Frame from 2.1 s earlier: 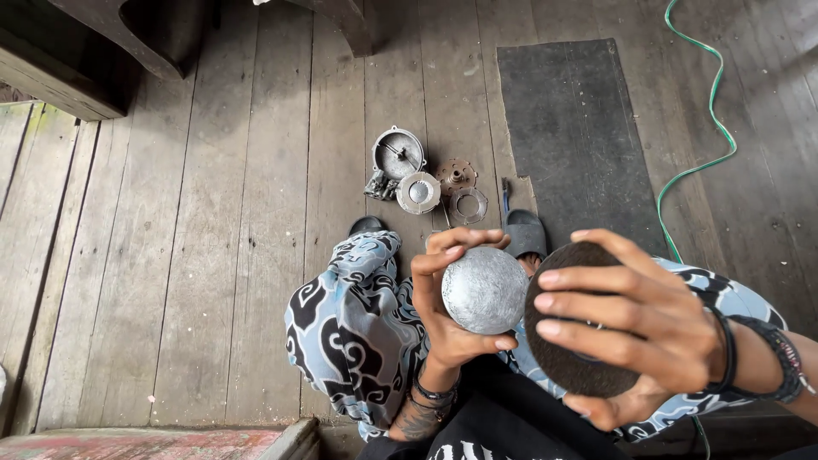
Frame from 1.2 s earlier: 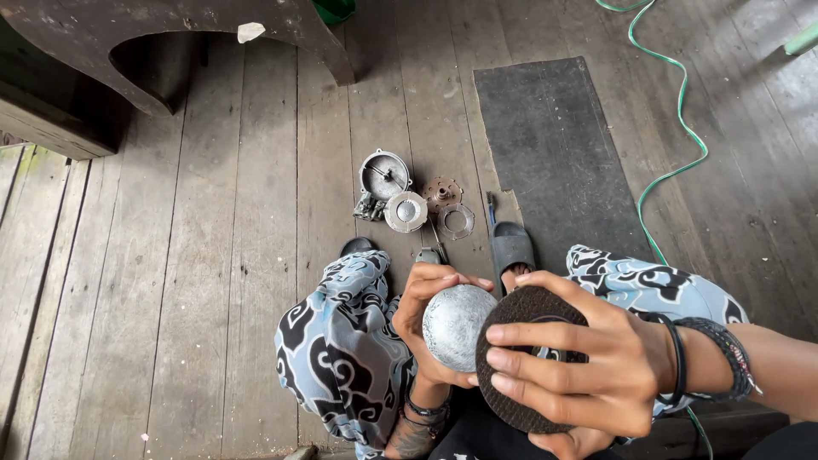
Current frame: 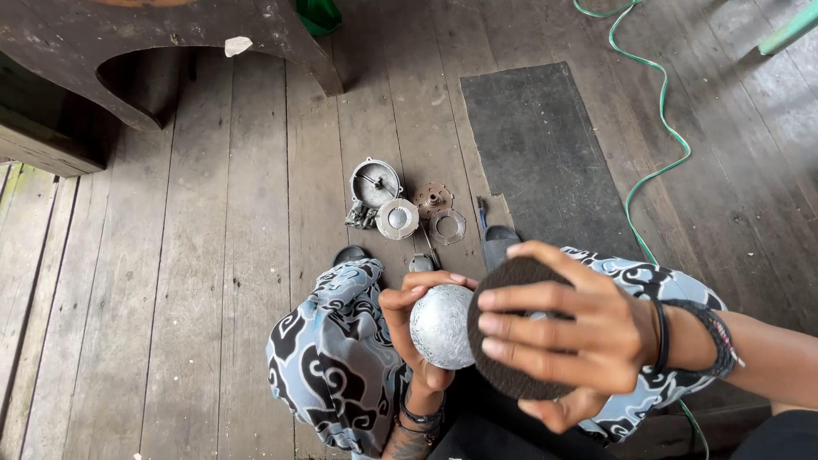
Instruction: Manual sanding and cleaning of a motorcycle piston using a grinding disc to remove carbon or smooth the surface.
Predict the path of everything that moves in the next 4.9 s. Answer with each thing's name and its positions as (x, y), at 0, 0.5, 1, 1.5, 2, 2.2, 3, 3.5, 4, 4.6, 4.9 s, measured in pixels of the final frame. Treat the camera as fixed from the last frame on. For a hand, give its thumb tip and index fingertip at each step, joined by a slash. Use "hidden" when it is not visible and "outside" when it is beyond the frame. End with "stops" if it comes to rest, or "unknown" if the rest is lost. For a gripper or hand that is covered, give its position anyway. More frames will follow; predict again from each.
silver metal piston: (447, 327) (442, 327) (442, 338) (447, 341) (443, 338) (440, 336) (444, 346) (442, 335) (443, 339) stops
dark grinding disc: (529, 330) (524, 351) (523, 369) (521, 378) (525, 362) (527, 339) (526, 369) (528, 340) (521, 374) (531, 357) (529, 364)
left hand: (443, 381)/(427, 295) (447, 395)/(422, 296) (460, 408)/(445, 292) (464, 407)/(445, 296) (453, 407)/(445, 293) (449, 404)/(440, 291) (452, 414)/(447, 297) (452, 403)/(443, 290) (454, 406)/(443, 292) (449, 417)/(443, 296) (447, 421)/(442, 299)
right hand: (523, 406)/(491, 359) (521, 414)/(492, 373) (520, 423)/(492, 387) (512, 429)/(489, 397) (518, 419)/(492, 382) (518, 407)/(492, 368) (519, 421)/(495, 393) (520, 405)/(494, 368) (518, 426)/(490, 391) (523, 415)/(498, 382) (524, 420)/(497, 385)

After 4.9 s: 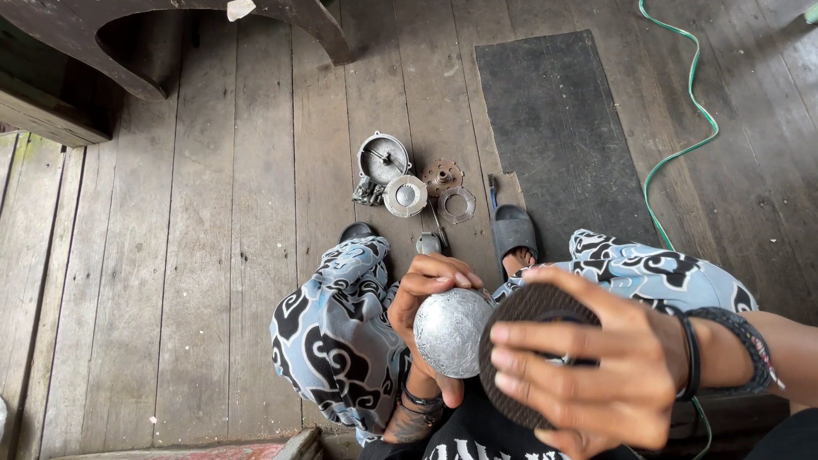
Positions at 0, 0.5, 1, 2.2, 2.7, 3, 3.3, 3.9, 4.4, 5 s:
silver metal piston: (454, 332) (448, 325) (463, 305) (452, 319) (449, 319) (444, 314) (452, 324) (456, 341) (455, 343) (469, 340)
dark grinding disc: (544, 355) (545, 335) (549, 325) (564, 350) (572, 309) (538, 335) (548, 348) (542, 337) (534, 340) (529, 380)
left hand: (457, 409)/(454, 285) (455, 398)/(450, 277) (421, 358)/(490, 274) (451, 378)/(435, 270) (463, 382)/(445, 269) (449, 368)/(441, 262) (460, 386)/(450, 272) (418, 364)/(473, 280) (411, 344)/(429, 264) (420, 336)/(435, 271)
right hand: (538, 413)/(511, 375) (532, 402)/(507, 366) (544, 389)/(514, 347) (552, 413)/(526, 364) (565, 391)/(537, 318) (539, 402)/(498, 340) (537, 410)/(508, 362) (534, 403)/(505, 354) (526, 403)/(494, 360) (521, 433)/(494, 392)

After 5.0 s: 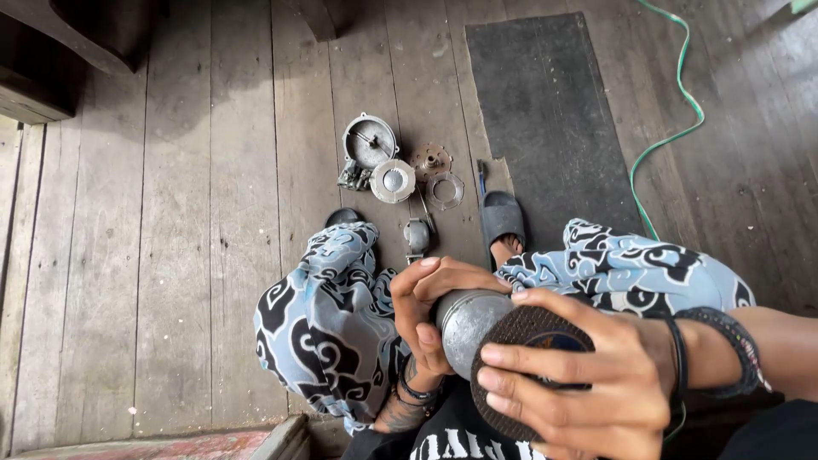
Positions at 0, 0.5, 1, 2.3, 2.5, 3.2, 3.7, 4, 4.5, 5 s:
silver metal piston: (473, 330) (468, 328) (463, 333) (461, 331) (464, 328) (462, 327) (461, 319) (488, 334) (482, 322) (468, 304)
dark grinding disc: (537, 371) (530, 377) (535, 363) (536, 355) (532, 360) (522, 371) (533, 339) (574, 236) (642, 207) (553, 309)
left hand: (423, 326)/(437, 260) (415, 330)/(430, 264) (419, 322)/(428, 265) (412, 323)/(425, 267) (428, 324)/(436, 266) (423, 323)/(429, 269) (447, 323)/(448, 272) (441, 322)/(445, 277) (436, 313)/(438, 261) (432, 291)/(441, 240)
right hand: (529, 424)/(501, 383) (522, 419)/(500, 390) (533, 411)/(504, 374) (533, 416)/(500, 373) (520, 402)/(496, 386) (512, 414)/(486, 378) (524, 414)/(492, 370) (561, 301)/(530, 245) (745, 168)/(618, 181) (569, 388)/(520, 316)

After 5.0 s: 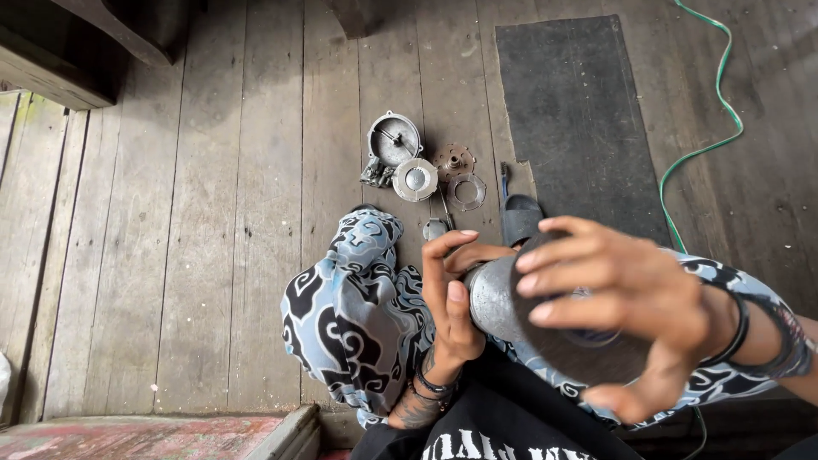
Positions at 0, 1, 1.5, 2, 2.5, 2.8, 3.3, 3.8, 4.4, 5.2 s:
silver metal piston: (496, 298) (504, 311) (514, 236) (503, 270) (490, 282) (490, 278) (492, 280) (498, 285) (497, 295) (498, 300)
dark grinding disc: (584, 308) (582, 262) (606, 227) (607, 248) (573, 315) (568, 315) (556, 330) (558, 327) (575, 283) (575, 303)
left hand: (460, 283)/(471, 233) (460, 302)/(457, 264) (467, 240)/(507, 200) (542, 320)/(495, 232) (539, 311)/(489, 237) (537, 306)/(485, 237) (531, 304)/(487, 243) (531, 304)/(496, 250) (537, 292)/(508, 257) (540, 295)/(508, 260)
right hand: (596, 388)/(550, 313) (570, 332)/(541, 272) (611, 276)/(571, 216) (594, 315)/(571, 248) (561, 370)/(532, 318) (541, 370)/(522, 330) (535, 371)/(510, 336) (540, 369)/(514, 334) (549, 361)/(522, 313) (554, 360)/(528, 317)

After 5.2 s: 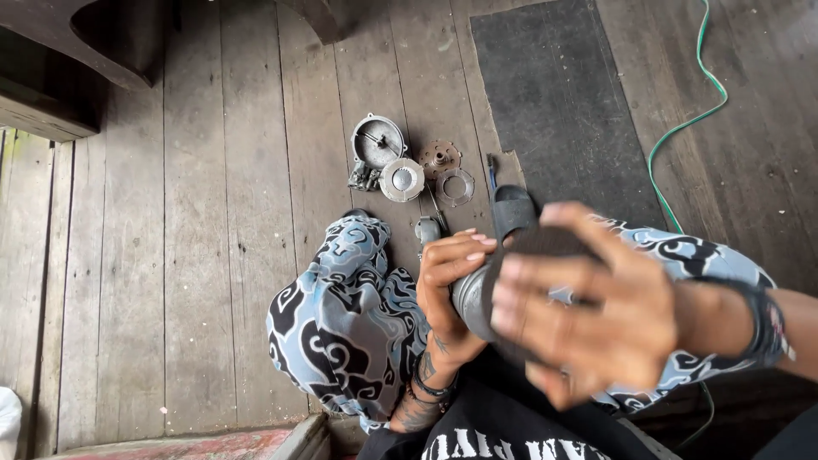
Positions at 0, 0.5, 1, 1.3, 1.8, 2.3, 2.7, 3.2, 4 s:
silver metal piston: (474, 299) (482, 298) (484, 294) (492, 286) (484, 276) (499, 274) (488, 271) (464, 241) (461, 283)
dark grinding disc: (547, 296) (559, 291) (557, 292) (557, 307) (562, 308) (556, 311) (570, 306) (619, 237) (554, 274)
left hand: (516, 290)/(480, 258) (522, 284)/(487, 256) (526, 283)/(496, 250) (525, 288)/(500, 248) (515, 283)/(471, 237) (524, 285)/(491, 242) (524, 281)/(470, 231) (457, 281)/(463, 199) (502, 324)/(441, 252)
right hand: (531, 355)/(501, 315) (539, 358)/(512, 314) (533, 355)/(510, 314) (529, 352)/(507, 325) (533, 349)/(512, 323) (529, 350)/(508, 331) (545, 350)/(523, 321) (611, 300)/(582, 235) (554, 353)/(515, 297)

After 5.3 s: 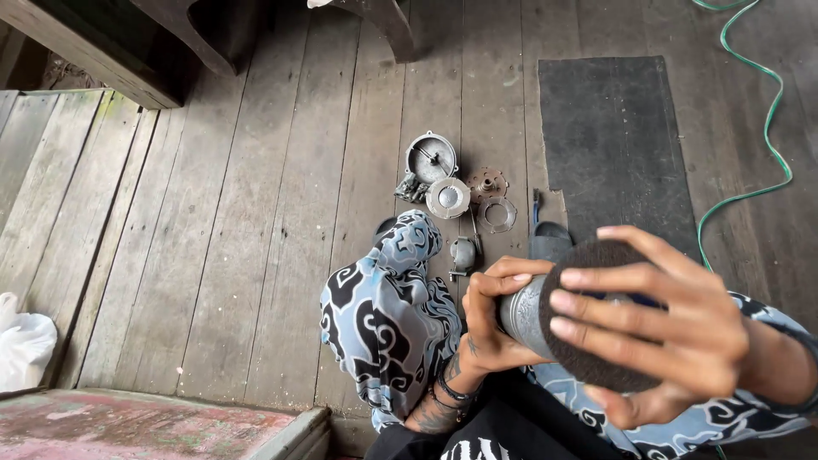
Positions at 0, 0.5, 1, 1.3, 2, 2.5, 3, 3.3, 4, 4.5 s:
silver metal piston: (527, 316) (525, 314) (530, 321) (542, 324) (543, 314) (533, 314) (532, 317) (527, 308) (528, 326) (524, 327)
dark grinding disc: (608, 316) (600, 334) (608, 338) (624, 307) (610, 364) (657, 313) (635, 312) (630, 307) (636, 347) (634, 352)
left hand: (574, 332)/(510, 282) (575, 333)/(524, 279) (576, 339)/(536, 290) (583, 332)/(549, 292) (569, 336)/(538, 299) (535, 365)/(544, 261) (534, 368)/(517, 272) (542, 366)/(507, 273) (543, 379)/(506, 281) (531, 378)/(500, 283)
right hand: (590, 397)/(558, 341) (591, 402)/(556, 355) (601, 405)/(566, 357) (598, 388)/(571, 332) (592, 419)/(567, 372) (664, 395)/(616, 322) (638, 404)/(592, 335) (618, 392)/(585, 329) (614, 426)/(587, 371) (618, 431)/(587, 379)

